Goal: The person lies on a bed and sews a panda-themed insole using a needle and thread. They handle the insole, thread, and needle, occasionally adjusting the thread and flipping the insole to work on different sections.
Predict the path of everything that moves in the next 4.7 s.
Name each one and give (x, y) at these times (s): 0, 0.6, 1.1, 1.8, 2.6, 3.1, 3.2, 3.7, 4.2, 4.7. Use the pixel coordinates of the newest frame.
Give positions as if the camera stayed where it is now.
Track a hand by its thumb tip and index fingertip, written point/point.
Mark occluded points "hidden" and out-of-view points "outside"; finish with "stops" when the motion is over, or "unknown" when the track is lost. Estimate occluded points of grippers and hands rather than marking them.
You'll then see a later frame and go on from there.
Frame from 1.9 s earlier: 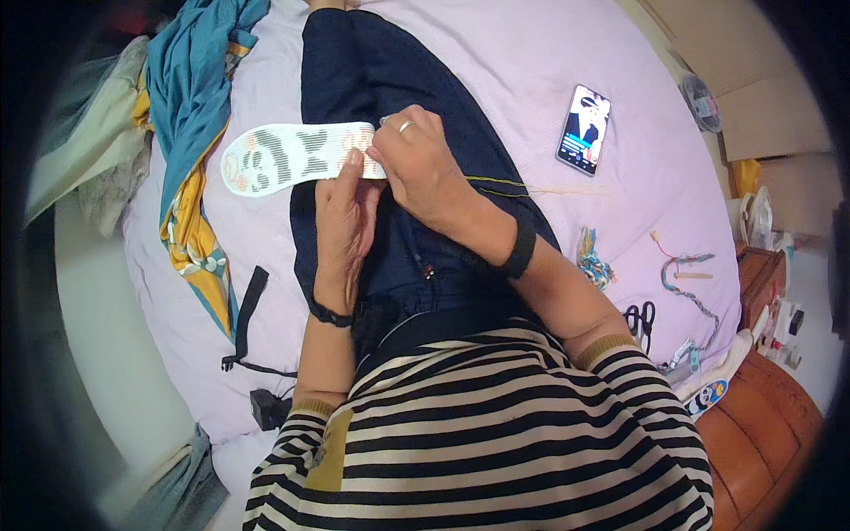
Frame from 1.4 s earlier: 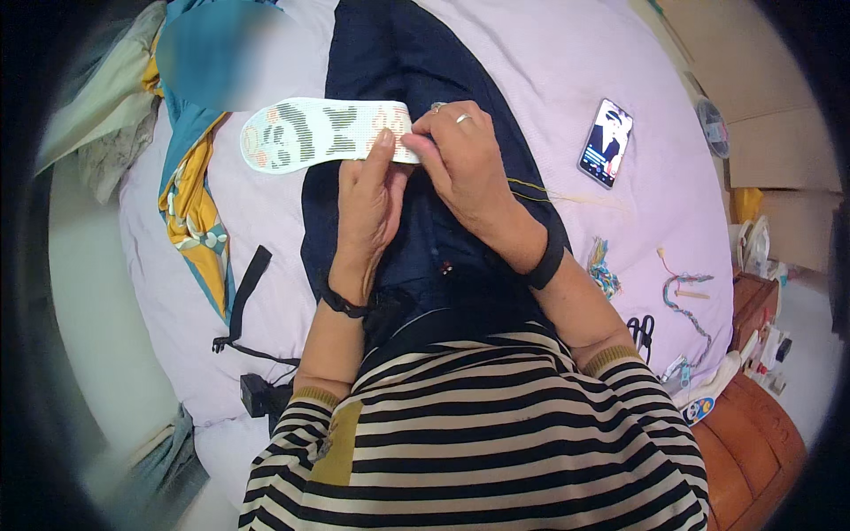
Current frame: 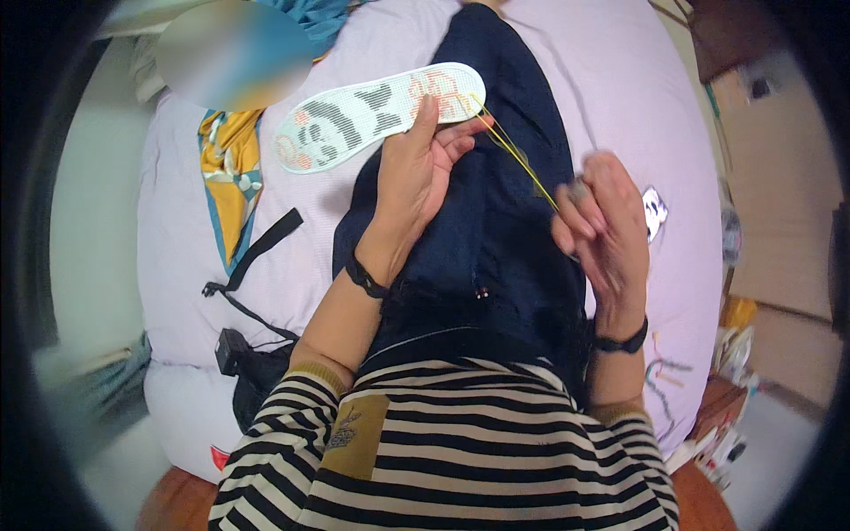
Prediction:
panda embroidered insole: (381, 112) (276, 121) (260, 118) (244, 120) (250, 119) (369, 102) (387, 103) (401, 102) (398, 103) (394, 105)
needle with yellow thread: (521, 162) (516, 128) (528, 162) (517, 163) (517, 182) (495, 212) (486, 207) (492, 205) (491, 207) (499, 208)
left hand: (425, 99)/(450, 90) (306, 90)/(311, 77) (298, 90)/(307, 91) (281, 93)/(286, 92) (291, 94)/(293, 90) (426, 114)/(430, 107) (443, 120)/(448, 115) (455, 126)/(463, 109) (468, 130)/(469, 109) (495, 156)/(489, 125)
right hand: (602, 165)/(589, 174) (729, 274)/(730, 285) (742, 288)/(738, 286) (755, 291)/(746, 296) (755, 272)/(746, 277) (558, 121)/(551, 101) (525, 134)/(519, 114) (526, 151)/(521, 129) (530, 154)/(525, 133) (525, 158)/(520, 143)

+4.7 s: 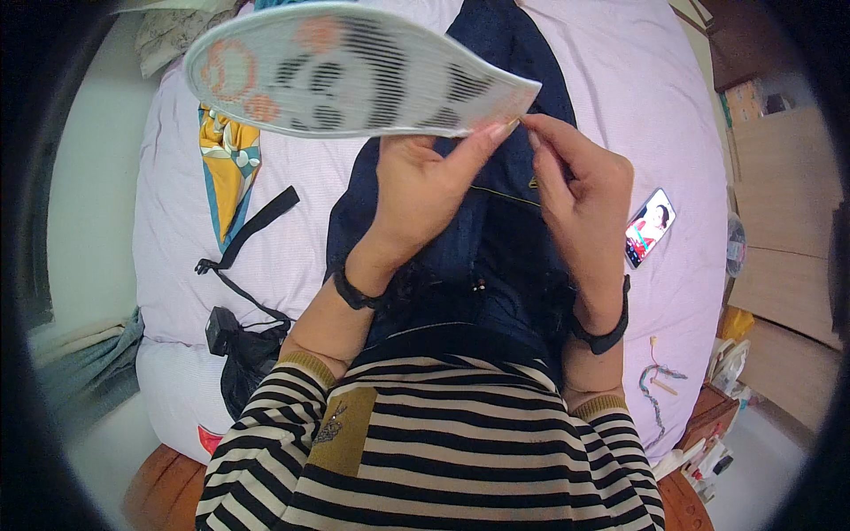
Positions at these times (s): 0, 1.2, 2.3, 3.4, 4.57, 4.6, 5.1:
panda embroidered insole: (398, 80) (614, 129) (514, 77) (240, 86) (535, 53) (536, 53) (634, 146)
needle with yellow thread: (505, 195) (488, 196) (514, 179) (515, 167) (521, 180) stops
left hand: (504, 139)/(500, 107) (518, 157)/(521, 137) (500, 131)/(502, 121) (262, 124)/(268, 118) (489, 140)/(499, 131) (489, 140)/(500, 131) (512, 171)/(522, 146)
right hand: (537, 145)/(532, 129) (541, 157)/(517, 144) (531, 142)/(543, 116) (802, 356)/(791, 356) (542, 180)/(540, 157) stops

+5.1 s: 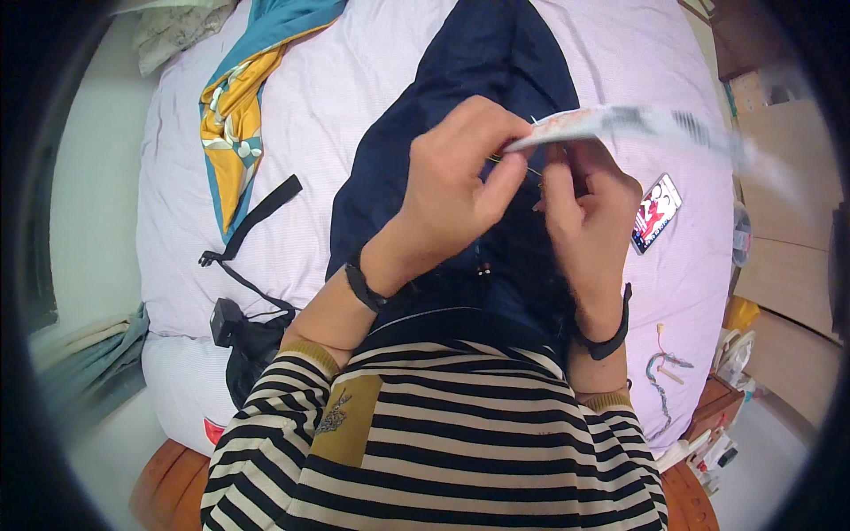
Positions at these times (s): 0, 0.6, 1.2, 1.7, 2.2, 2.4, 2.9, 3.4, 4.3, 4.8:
panda embroidered insole: (637, 125) (598, 92) (251, 47) (213, 122) (457, 84) (467, 82) (476, 79) (495, 73) (474, 62) (205, 112)
needle with yellow thread: (521, 161) (543, 189) (541, 121) (492, 151) (465, 140) (466, 139) (472, 142) (491, 150) (550, 158) (495, 158)
left hand: (515, 151)/(524, 125) (521, 144)/(528, 140) (256, 82)/(263, 89) (216, 133)/(223, 128) (450, 135)/(457, 163) (456, 136)/(463, 169) (461, 141)/(467, 173) (455, 120)/(490, 151) (418, 95)/(437, 106) (208, 136)/(210, 150)
right hand: (551, 157)/(545, 142) (565, 151)/(536, 150) (786, 265)/(787, 253) (788, 268)/(785, 266) (501, 159)/(486, 140) (501, 163)/(489, 143) (506, 167)/(492, 144) (518, 164)/(505, 150) (648, 142)/(609, 117) (783, 266)/(777, 266)

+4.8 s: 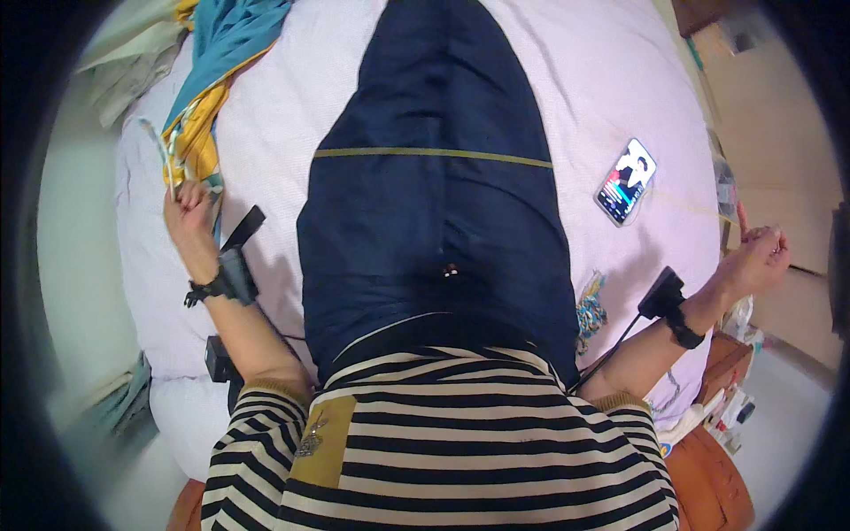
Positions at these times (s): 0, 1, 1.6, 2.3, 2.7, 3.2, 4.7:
panda embroidered insole: (163, 157) (415, 54) (439, 57) (404, 40) (412, 69) (137, 195) (379, 81)
needle with yellow thread: (452, 153) (412, 155) (489, 152) (553, 161) (479, 132) (469, 182) (372, 152)
left hand: (170, 179)/(174, 193) (357, 124)/(392, 130) (377, 137)/(377, 167) (373, 114)/(395, 113) (376, 118)/(408, 122) (162, 199)/(165, 208) (392, 150)/(381, 180)
right hand: (775, 222)/(768, 223) (443, 180)/(428, 148) (442, 184)/(428, 160) (461, 136)/(444, 136) (514, 97)/(497, 105) (800, 247)/(798, 242) (403, 164)/(386, 146)

